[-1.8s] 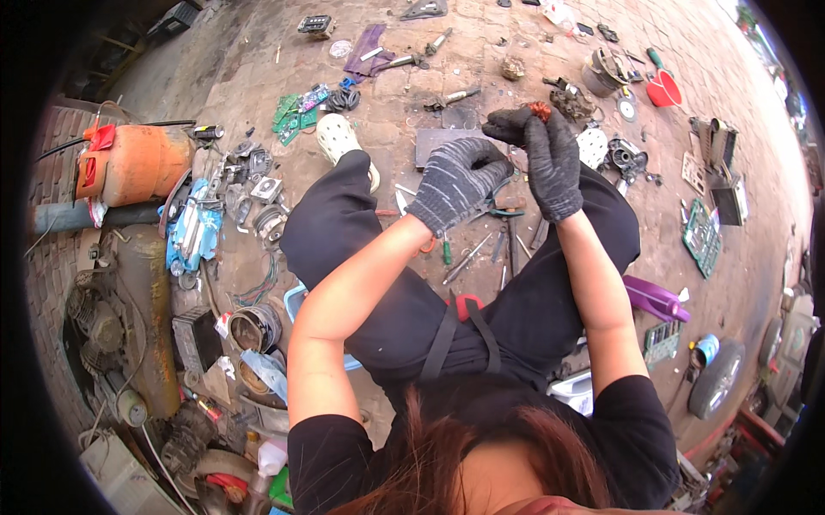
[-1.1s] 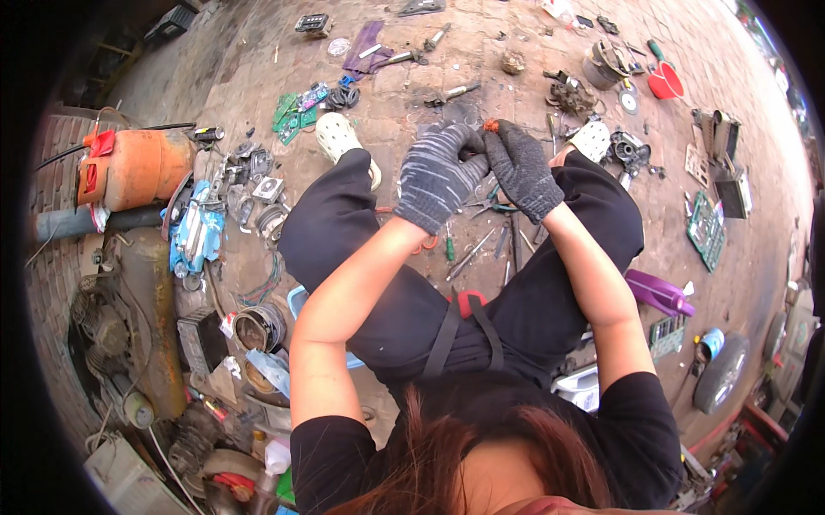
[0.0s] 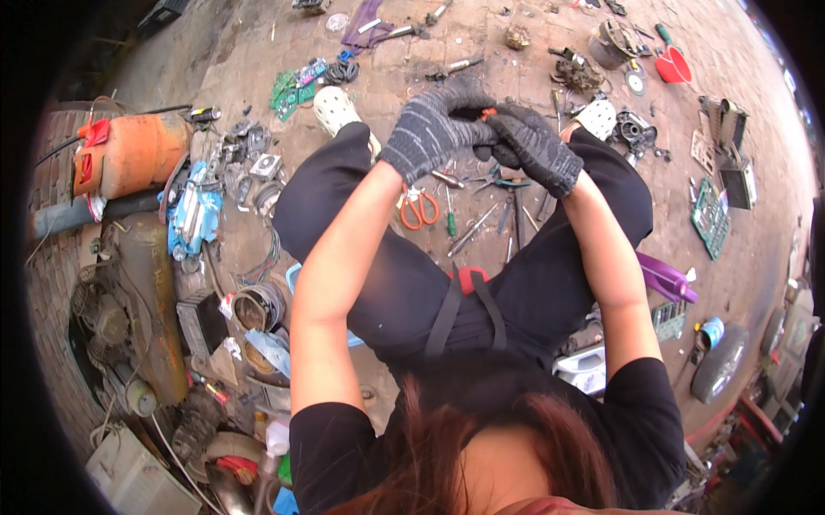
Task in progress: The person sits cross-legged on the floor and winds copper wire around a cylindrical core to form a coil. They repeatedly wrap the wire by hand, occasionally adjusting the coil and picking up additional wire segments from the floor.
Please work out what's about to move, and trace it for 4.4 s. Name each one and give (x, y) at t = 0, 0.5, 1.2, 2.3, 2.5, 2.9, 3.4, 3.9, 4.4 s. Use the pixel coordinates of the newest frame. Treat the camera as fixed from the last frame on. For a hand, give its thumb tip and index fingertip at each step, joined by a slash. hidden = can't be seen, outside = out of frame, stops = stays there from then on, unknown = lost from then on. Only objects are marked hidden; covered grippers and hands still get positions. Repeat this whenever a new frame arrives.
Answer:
copper wire coil: (489, 115) (498, 100) (505, 94) (495, 98) stops
left hand: (493, 134)/(492, 107) (480, 112)/(491, 91) (509, 134)/(501, 89) (497, 131)/(497, 99) (494, 131)/(496, 101) (492, 115)/(502, 100) (491, 122)/(496, 102) stops
right hand: (492, 121)/(476, 120) (502, 123)/(487, 112) (505, 98)/(484, 101) (498, 111)/(476, 111) (494, 127)/(476, 110) (503, 110)/(485, 103) (497, 129)/(485, 103) (499, 132)/(487, 104) (497, 107)/(477, 104)

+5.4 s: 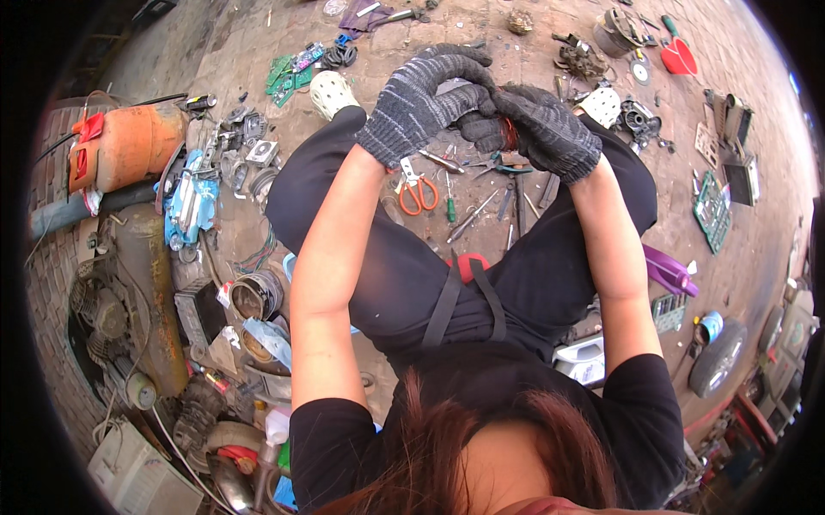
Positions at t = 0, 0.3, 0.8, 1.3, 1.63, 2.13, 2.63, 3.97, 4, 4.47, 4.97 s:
copper wire coil: (507, 126) (499, 105) (495, 84) (497, 82) (475, 109) (509, 62) (513, 65) (510, 72) (510, 71) (507, 83) hidden
left hand: (476, 94)/(482, 78) (474, 90)/(477, 71) (482, 81)/(476, 58) (479, 75)/(499, 81) (470, 84)/(496, 93) (508, 103)/(486, 54) (513, 108)/(505, 79) (506, 114)/(499, 97) (510, 117)/(503, 93) (520, 145)/(517, 69) (462, 83)/(475, 64)
right hand: (503, 99)/(477, 102) (504, 119)/(483, 101) (496, 100)/(481, 94) (497, 101)/(489, 77) (486, 113)/(479, 106) (513, 72)/(483, 66) (516, 70)/(488, 65) (498, 108)/(495, 72) (500, 106)/(495, 74) (500, 92)/(483, 92) (502, 70)/(488, 82)

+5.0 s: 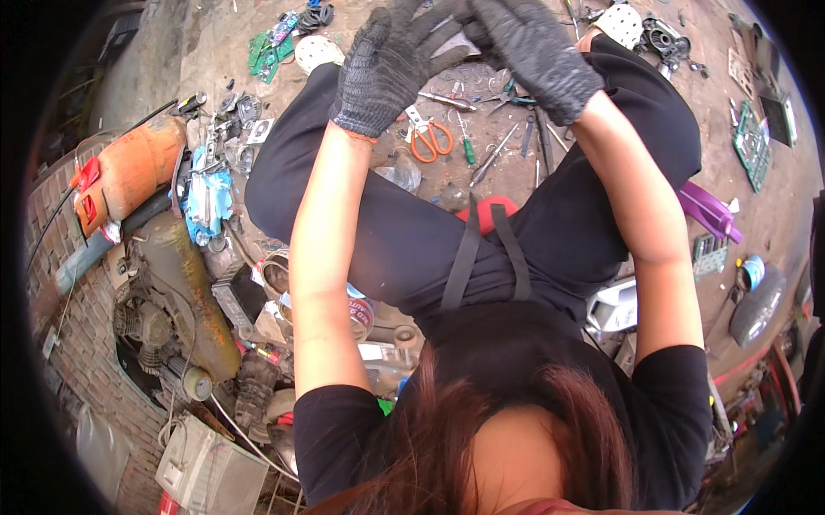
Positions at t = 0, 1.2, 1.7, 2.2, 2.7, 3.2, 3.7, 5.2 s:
copper wire coil: hidden outside (515, 4) (478, 35) (477, 36) outside outside outside
left hand: (424, 21)/outside (451, 101)/(451, 99) (433, 21)/(451, 3) (440, 29)/(451, 4) (453, 24)/(454, 2) (461, 18)/(465, 5) (510, 47)/(523, 48) (458, 15)/(473, 21)
right hand: outside/(461, 12) outside/(504, 14) (517, 4)/(497, 19) (478, 33)/(461, 55) (478, 33)/(459, 47) outside outside outside

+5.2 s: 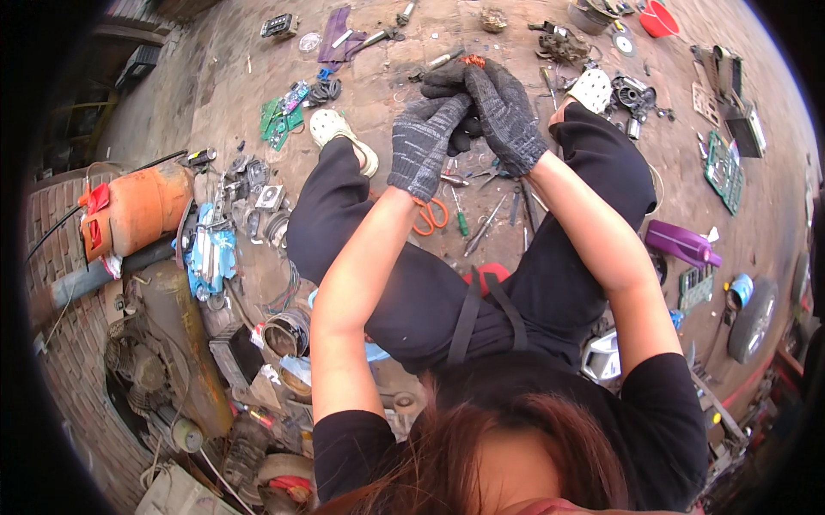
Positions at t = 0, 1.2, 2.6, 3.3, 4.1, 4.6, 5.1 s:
copper wire coil: (473, 62) (480, 72) (538, 77) (487, 91) (484, 101) (516, 62) (540, 50)
left hand: (463, 102)/(473, 106) (473, 104)/(474, 92) (443, 152)/(442, 152) (451, 82)/(466, 61) (463, 104)/(481, 81) (482, 102)/(482, 93) (509, 119)/(509, 122)
right hand: (469, 74)/(450, 78) (474, 77)/(471, 80) (555, 69)/(545, 75) (495, 91)/(484, 101) (488, 99)/(477, 112) (537, 61)/(532, 72) (542, 59)/(506, 58)

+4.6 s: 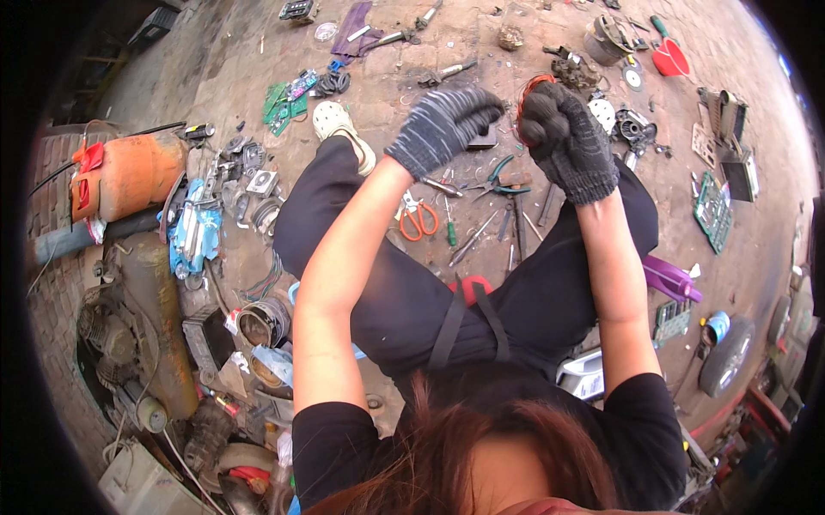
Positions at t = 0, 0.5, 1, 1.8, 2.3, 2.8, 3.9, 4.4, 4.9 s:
copper wire coil: (534, 85) (558, 76) (563, 74) (521, 89) (505, 99) (527, 94) (500, 105) (495, 110) (525, 90)
left hand: (493, 118)/(494, 109) (517, 138)/(516, 141) (520, 147)/(528, 130) (479, 113)/(476, 100) (478, 104)/(473, 88) (487, 122)/(483, 106) (480, 105)/(472, 90) (483, 103)/(477, 89) (498, 108)/(498, 99)
right hand: (556, 87)/(549, 98) (560, 86)/(525, 80) (574, 82)/(539, 72) (516, 100)/(501, 97) (507, 102)/(487, 112) (527, 95)/(506, 95) (500, 124)/(485, 114) (494, 114)/(477, 123) (539, 91)/(517, 94)

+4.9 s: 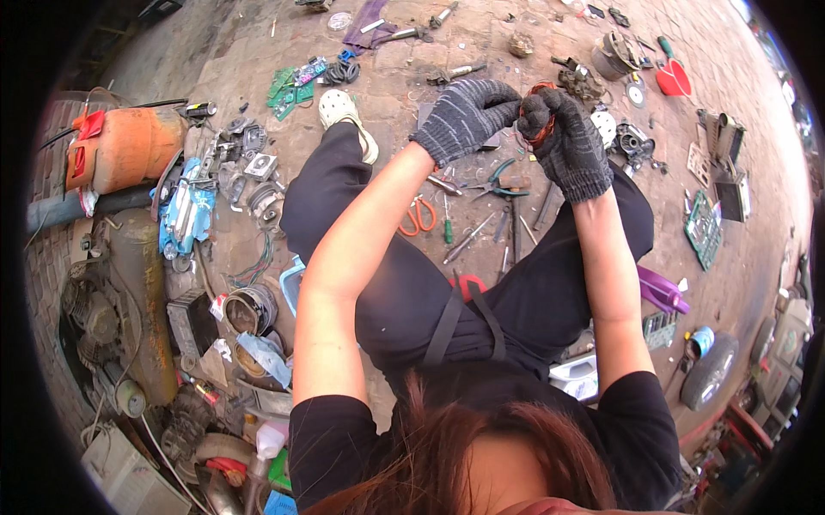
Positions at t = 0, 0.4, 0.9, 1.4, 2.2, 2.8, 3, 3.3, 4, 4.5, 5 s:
copper wire coil: (543, 93) (563, 89) (622, 110) (589, 127) (626, 125) (651, 126) (674, 166) (694, 179) (689, 164) (683, 158) (684, 177)
left hand: (515, 108)/(514, 99) (534, 149)/(541, 139) (484, 180)/(479, 172) (574, 144)/(569, 99) (547, 111)/(565, 116) (460, 107)/(453, 106) (455, 85)/(450, 82) (473, 65)/(471, 54) (477, 44)/(477, 43) (492, 38)/(496, 28) (495, 31)/(496, 21)
right hand: (557, 95)/(536, 96) (569, 92)/(556, 95) (642, 111)/(635, 117) (586, 161)/(589, 130) (548, 133)/(556, 123) (677, 133)/(661, 122) (693, 173)/(683, 157) (714, 185)/(709, 167) (702, 169)/(705, 153) (706, 165)/(698, 142) (708, 183)/(702, 165)

